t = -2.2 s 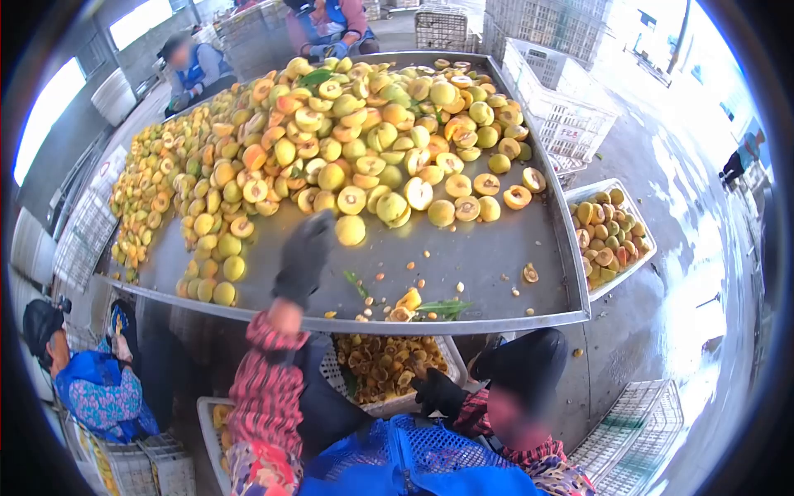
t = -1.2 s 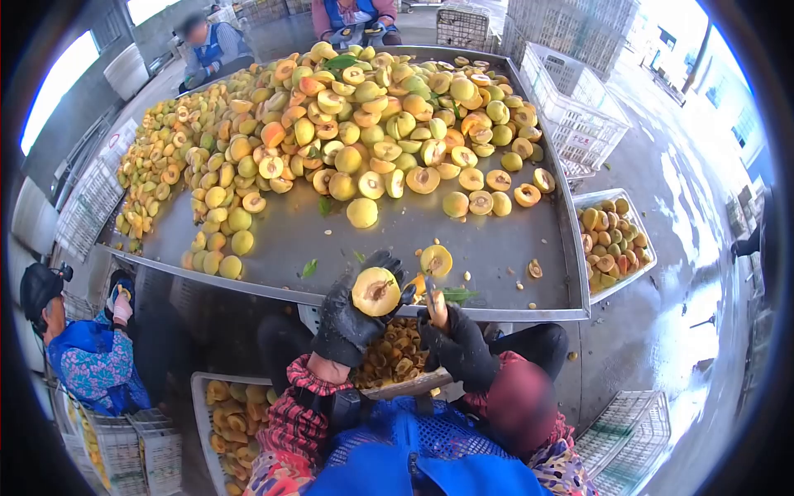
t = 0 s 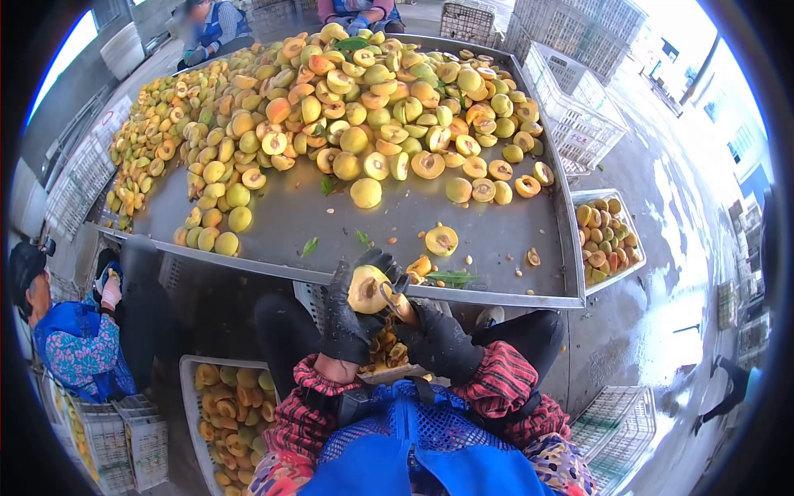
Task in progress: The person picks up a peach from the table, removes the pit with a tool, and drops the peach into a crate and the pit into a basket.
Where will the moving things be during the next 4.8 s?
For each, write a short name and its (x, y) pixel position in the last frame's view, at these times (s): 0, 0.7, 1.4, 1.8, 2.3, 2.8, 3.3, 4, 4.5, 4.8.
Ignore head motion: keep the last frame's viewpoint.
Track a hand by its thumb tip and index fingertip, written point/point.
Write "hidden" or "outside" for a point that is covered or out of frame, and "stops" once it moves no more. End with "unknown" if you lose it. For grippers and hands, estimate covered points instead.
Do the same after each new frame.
wooden-handled pitting tool: (397, 301) (387, 301) (387, 313) (379, 309) (376, 305) (373, 312) (372, 315) (362, 321) (367, 323) (368, 334)
yellow peach half: (367, 289) (373, 294) (372, 304) (367, 300) (365, 296) (361, 301) (358, 301) (355, 310) (352, 310) (359, 315)
left hand: (381, 280)/(387, 260) (350, 275)/(379, 260) (387, 300)/(384, 291) (373, 286)/(375, 278) (362, 283)/(369, 274) (376, 297)/(370, 281) (371, 295)/(371, 283) (357, 301)/(357, 293) (357, 303)/(356, 291) (353, 316)/(350, 297)
right hand: (399, 331)/(399, 303) (380, 321)/(372, 297) (395, 337)/(390, 314) (382, 332)/(379, 312) (377, 324)/(369, 292) (377, 335)/(366, 305) (370, 341)/(368, 331) (366, 346)/(365, 331) (369, 348)/(370, 335) (369, 358)/(374, 344)

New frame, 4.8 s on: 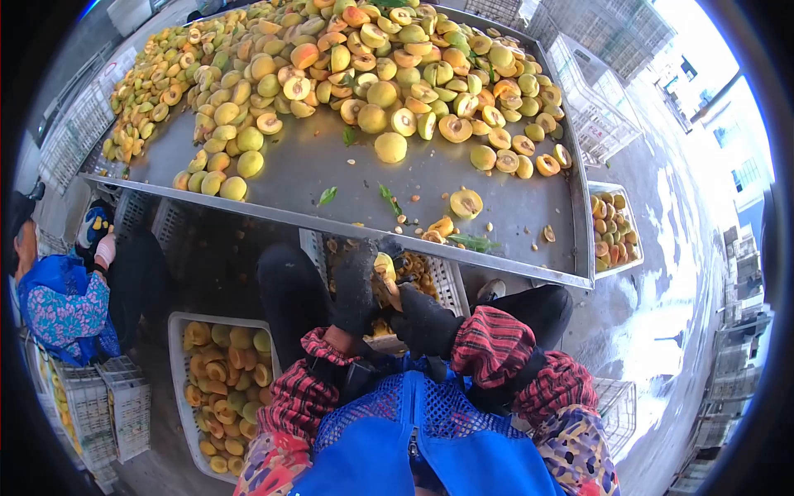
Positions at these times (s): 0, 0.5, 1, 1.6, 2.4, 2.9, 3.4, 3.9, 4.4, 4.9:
wooden-handled pitting tool: (391, 291) (388, 297) (390, 300) (388, 299) (382, 297) (380, 298) (374, 294) (403, 299) (429, 303) (450, 306)
yellow peach half: (382, 270) (383, 276) (384, 284) (377, 286) (378, 278) (380, 280) (371, 271) (358, 276) hidden hidden
left hand: (375, 271)/(373, 250) (387, 279)/(380, 253) (392, 294)/(391, 272) (395, 290)/(389, 281) (378, 269)/(381, 257) (377, 271)/(380, 259) (372, 267)/(374, 261) (333, 250)/(360, 240) (197, 352)/(189, 349) (483, 201)/(481, 167)
right hand: (391, 317)/(395, 303) (383, 324)/(389, 314) (395, 324)/(402, 314) (390, 323)/(396, 319) (376, 319)/(387, 321) (372, 319)/(382, 322) (365, 310)/(371, 320) (403, 318)/(407, 310) (414, 341)/(417, 334) (448, 320)/(444, 319)

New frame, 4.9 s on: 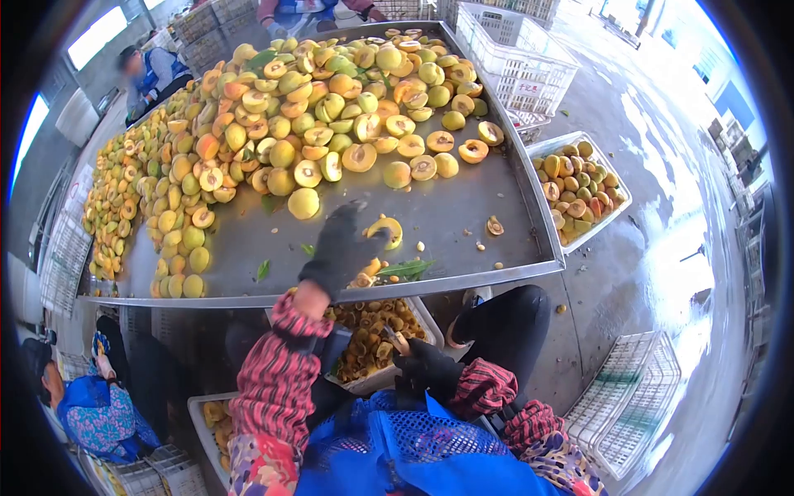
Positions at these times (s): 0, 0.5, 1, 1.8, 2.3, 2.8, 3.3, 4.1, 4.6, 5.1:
wooden-handled pitting tool: (397, 341) (414, 292) (367, 304) (340, 341) (338, 345) (333, 351) (316, 355) (364, 340) (365, 325) hidden
yellow peach half: (386, 233) (371, 276) (350, 325) (322, 332) (323, 332) (323, 335) (319, 328) (326, 338) (300, 357) outside
left hand: (381, 233)/(367, 199) (382, 278)/(381, 256) (329, 301)/(353, 291) (287, 314)/(318, 296) (319, 330)/(325, 318) (321, 336)/(318, 318) (318, 332)/(315, 312) (302, 323)/(322, 311) (273, 342)/(298, 327) (247, 489)/(231, 491)
right hand: (395, 357)/(398, 355) (400, 322)/(398, 298) (362, 333)/(362, 312) (345, 369)/(351, 353) (340, 368)/(333, 341) (337, 376)/(344, 359) (315, 374)/(314, 376) (355, 361)/(361, 358) (362, 348)/(370, 334) (376, 381)/(384, 374)

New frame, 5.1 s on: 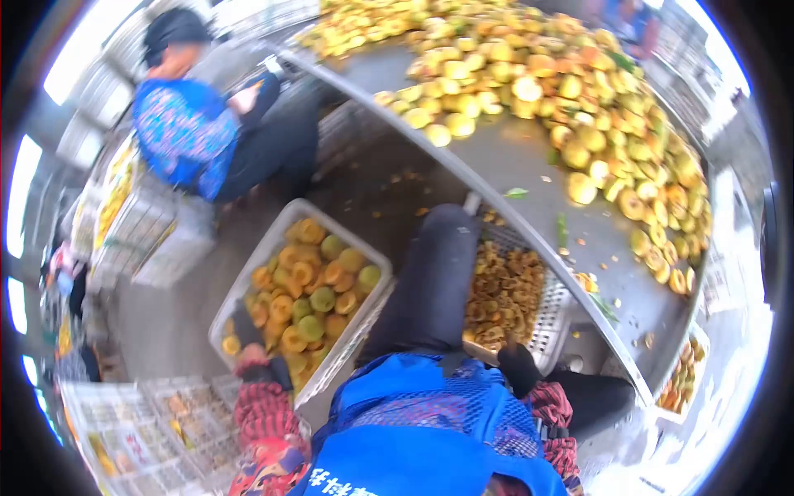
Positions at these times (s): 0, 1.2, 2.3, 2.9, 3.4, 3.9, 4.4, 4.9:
wooden-handled pitting tool: hidden (579, 331) (615, 296) (577, 303) (568, 297) (560, 301) (557, 291) (556, 289)
yellow peach half: (581, 188) (567, 223) (573, 284) (568, 284) (567, 280) (559, 277) (546, 274) (550, 270)
peach pit: hidden (578, 224) (584, 285) (580, 285) (580, 282) (568, 279) hidden hidden
left hand: (254, 312)/(238, 300) (583, 190)/(599, 219) (583, 309)/(598, 276) (591, 271)/(595, 256) (570, 250)/(591, 249) (575, 262)/(585, 256) (555, 252)/(559, 255) (558, 262)/(563, 254)
right hand: (499, 355)/(503, 355) (570, 351)/(566, 341) (599, 309)/(596, 301) (564, 323)/(565, 320) (546, 313)/(560, 287) (547, 318)/(550, 310) (543, 308)/(543, 300) (543, 305)/(539, 296)

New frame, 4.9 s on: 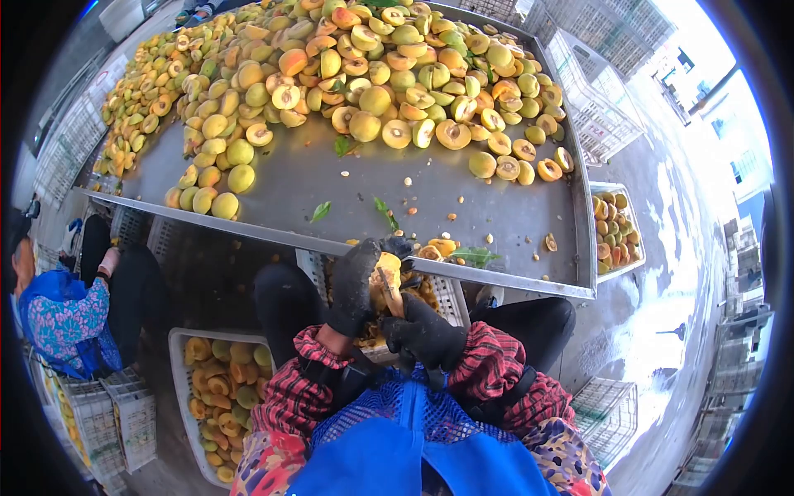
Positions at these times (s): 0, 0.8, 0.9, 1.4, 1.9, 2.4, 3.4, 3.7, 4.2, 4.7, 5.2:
wooden-handled pitting tool: (392, 298) (390, 297) (392, 298) (388, 312) (385, 312) (384, 312) (407, 292) hidden hidden hidden hidden
yellow peach half: (386, 272) (383, 273) (381, 276) (384, 283) (375, 284) (377, 284) (359, 294) (245, 345) hidden hidden hidden
yellow peach half: (396, 134) (396, 134) (396, 134) (396, 134) (396, 134) (396, 134) (396, 134) (396, 134) (396, 134) (404, 130) (417, 172)
peach pit: hidden hidden hidden (376, 290) (370, 289) (368, 290) (404, 272) hidden hidden hidden hidden
left hand: (383, 265)/(385, 253) (378, 268)/(376, 255) (379, 268)/(376, 255) (385, 282)/(380, 263) (363, 268)/(376, 261) (370, 282)/(367, 261) (370, 291)/(371, 275) (240, 333)/(238, 316) (230, 257)/(226, 243) (413, 137)/(401, 123) (408, 175)/(408, 169)
right hand: (385, 325)/(381, 313) (389, 324)/(384, 312) (389, 322)/(388, 311) (386, 343)/(384, 326) (382, 340)/(383, 329) (382, 339)/(383, 324) (400, 320)/(409, 306) (418, 355)/(417, 341) (408, 350)/(414, 344) (412, 339)/(414, 333) (420, 338)/(422, 333)

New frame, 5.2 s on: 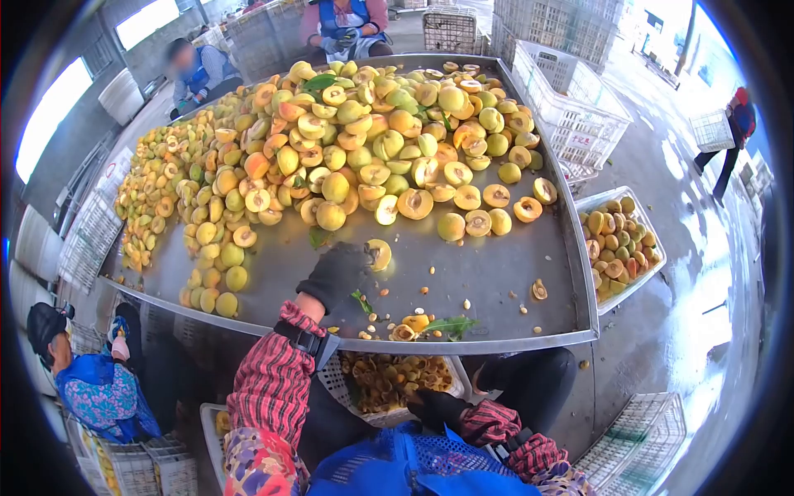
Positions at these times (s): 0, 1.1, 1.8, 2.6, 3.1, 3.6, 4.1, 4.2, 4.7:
wooden-handled pitting tool: hidden (436, 373) (380, 389) (371, 385) (364, 377) (364, 380) (360, 378) (361, 379) (345, 374)
yellow peach half: (377, 255) (371, 332) (359, 378) (350, 376) (342, 371) (342, 375) (338, 372) (338, 373) (325, 368)
left hand: (365, 263)/(365, 256) (355, 318)/(380, 296) (330, 357)/(364, 340) (334, 362)/(355, 344) (315, 357)/(338, 337) (332, 364)/(345, 347) (336, 364)/(341, 353) (340, 368)/(342, 356) (299, 360)/(315, 339)
right hand: (407, 408)/(415, 401) (437, 399)/(431, 385) (380, 411)/(384, 392) (368, 408)/(362, 388) (366, 395)/(350, 362) (371, 408)/(364, 377) (362, 403)/(366, 383) (362, 404)/(368, 387) (353, 395)/(341, 369)

